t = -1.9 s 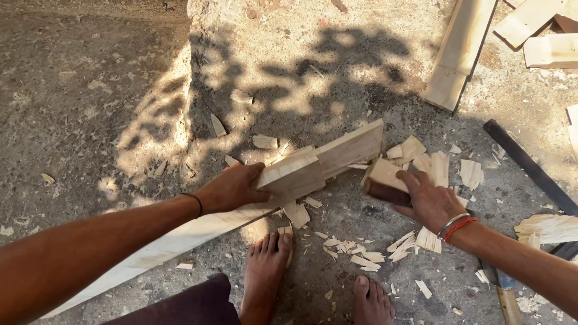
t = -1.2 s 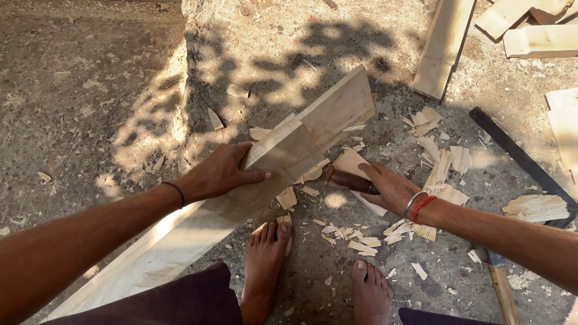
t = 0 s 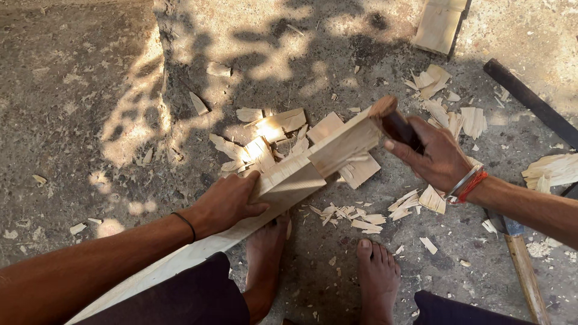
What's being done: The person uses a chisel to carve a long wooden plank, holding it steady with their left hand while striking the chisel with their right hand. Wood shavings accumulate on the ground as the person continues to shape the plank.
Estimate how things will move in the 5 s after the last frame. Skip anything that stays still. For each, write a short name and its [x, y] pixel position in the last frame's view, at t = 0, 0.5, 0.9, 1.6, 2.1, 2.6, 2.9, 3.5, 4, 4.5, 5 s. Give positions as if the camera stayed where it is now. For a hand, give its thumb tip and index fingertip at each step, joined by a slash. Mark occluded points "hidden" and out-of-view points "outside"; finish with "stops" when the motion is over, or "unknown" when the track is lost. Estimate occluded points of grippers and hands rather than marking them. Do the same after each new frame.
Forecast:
long wooden plank: [226, 237] [252, 195] [255, 181] [253, 189] [211, 200] [210, 203] [209, 200] [204, 204] [204, 200] stops
chisel with dark wooden handle: [404, 132] [419, 134] [431, 114] [395, 73] [389, 86] [410, 74] [376, 78] [398, 73] [367, 88] [400, 66] [411, 56]
left hand: [266, 209]/[252, 188] [256, 208]/[240, 195] [262, 196]/[243, 176] [259, 207]/[241, 178] [302, 167]/[280, 150] [302, 177]/[282, 150] [301, 174]/[279, 149] [299, 174]/[277, 151] stops
right hand: [383, 148]/[396, 145] [396, 149]/[411, 144] [402, 109]/[412, 96] [414, 28]/[424, 57] [419, 33]/[416, 56] [433, 44]/[426, 63] [413, 38]/[401, 55] [415, 62]/[394, 71] [412, 58]/[396, 70] [420, 55]/[403, 68] [424, 55]/[405, 67]

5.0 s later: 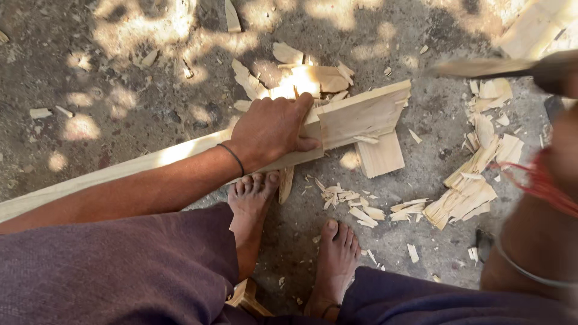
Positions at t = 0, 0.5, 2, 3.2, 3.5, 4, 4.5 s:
chisel with dark wooden handle: [540, 72] [445, 91] [523, 83] [516, 81] [433, 106] [499, 83] [501, 93]
right hand: [562, 79]/[519, 82] [520, 55]/[481, 61] [544, 94]/[503, 94] [549, 87]/[504, 89] [499, 68]/[463, 75] [524, 81]/[485, 85] [535, 102]/[493, 100]

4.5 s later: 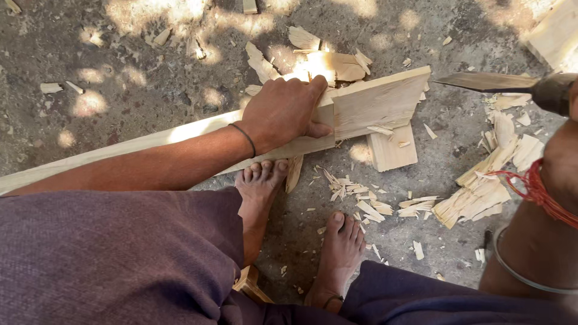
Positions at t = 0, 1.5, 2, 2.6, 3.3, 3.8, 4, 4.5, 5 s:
chisel with dark wooden handle: [540, 90] [466, 101] [531, 81] [490, 88] [519, 80] [457, 103] [461, 89] [467, 92] [528, 82]
right hand: outside/[529, 98] [546, 62]/[495, 72] outside/[526, 75] [572, 67]/[515, 72] [576, 58]/[520, 69] [529, 75]/[488, 76] [544, 46]/[493, 66] [545, 61]/[491, 78] outside/[511, 95]

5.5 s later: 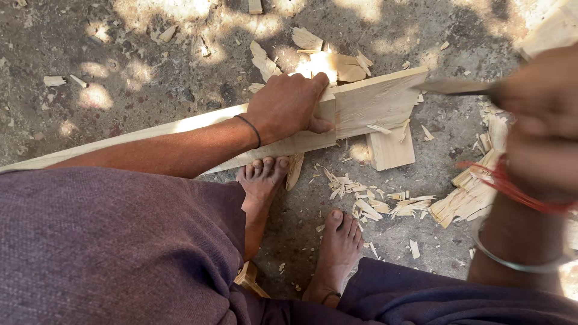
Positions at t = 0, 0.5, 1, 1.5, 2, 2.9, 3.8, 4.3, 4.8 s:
chisel with dark wooden handle: [495, 91] [444, 104] [434, 109] [455, 105] [487, 98] [453, 106] [418, 112] [452, 102] [450, 118]
left hand: [331, 133]/[313, 94] [332, 131]/[312, 94] [331, 132]/[313, 95] [332, 132]/[311, 100] [331, 130]/[311, 96] [331, 132]/[312, 100] [333, 132]/[314, 98] [331, 124]/[313, 94] [343, 129]/[323, 102]
right hand: [541, 93]/[487, 106] [519, 75]/[471, 93] [490, 76]/[451, 97] [513, 80]/[466, 104] [540, 87]/[483, 105] [541, 88]/[485, 91] [499, 79]/[450, 83] [511, 83]/[465, 86] [506, 93]/[461, 105]

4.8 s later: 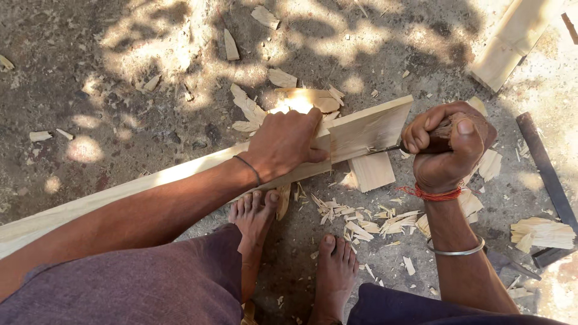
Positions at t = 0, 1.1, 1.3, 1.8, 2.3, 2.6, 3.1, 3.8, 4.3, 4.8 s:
chisel with dark wooden handle: [424, 143] [424, 120] [434, 116] [452, 117] [409, 116] [428, 117] [408, 116] [408, 118] [402, 124] [420, 118]
left hand: [328, 159]/[307, 135] [327, 160]/[312, 129] [327, 160]/[312, 128] [331, 159]/[315, 128] [327, 158]/[312, 127] [330, 159]/[313, 132] [331, 158]/[316, 127] [332, 159]/[313, 128] stops
right hand: [470, 118]/[433, 130] [554, 122]/[477, 111] [529, 116]/[462, 110] [520, 120]/[456, 115] [494, 108]/[442, 104] [502, 112]/[443, 112] [484, 101]/[436, 101] [482, 104]/[433, 112] [464, 97]/[423, 106] [483, 92]/[437, 108]

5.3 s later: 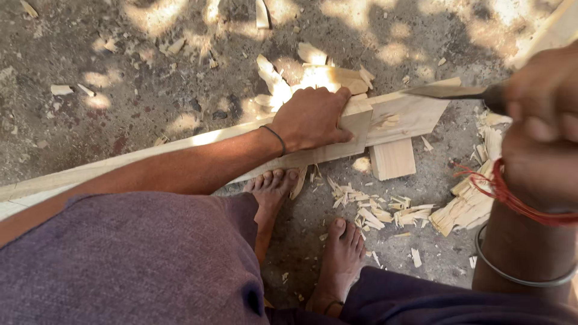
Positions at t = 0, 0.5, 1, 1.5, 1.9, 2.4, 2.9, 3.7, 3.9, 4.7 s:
chisel with dark wooden handle: [494, 97] [454, 106] [437, 106] [442, 107] [441, 106] [464, 105] [492, 102] [497, 114] [436, 114] [406, 120]
right hand: [552, 89]/[488, 108] [514, 105]/[465, 115] [529, 83]/[474, 84] [528, 80]/[472, 87] [524, 75]/[468, 86] [534, 87]/[474, 101] [541, 104]/[479, 117] [538, 112]/[478, 128] [514, 92]/[458, 107] [464, 95]/[427, 111]

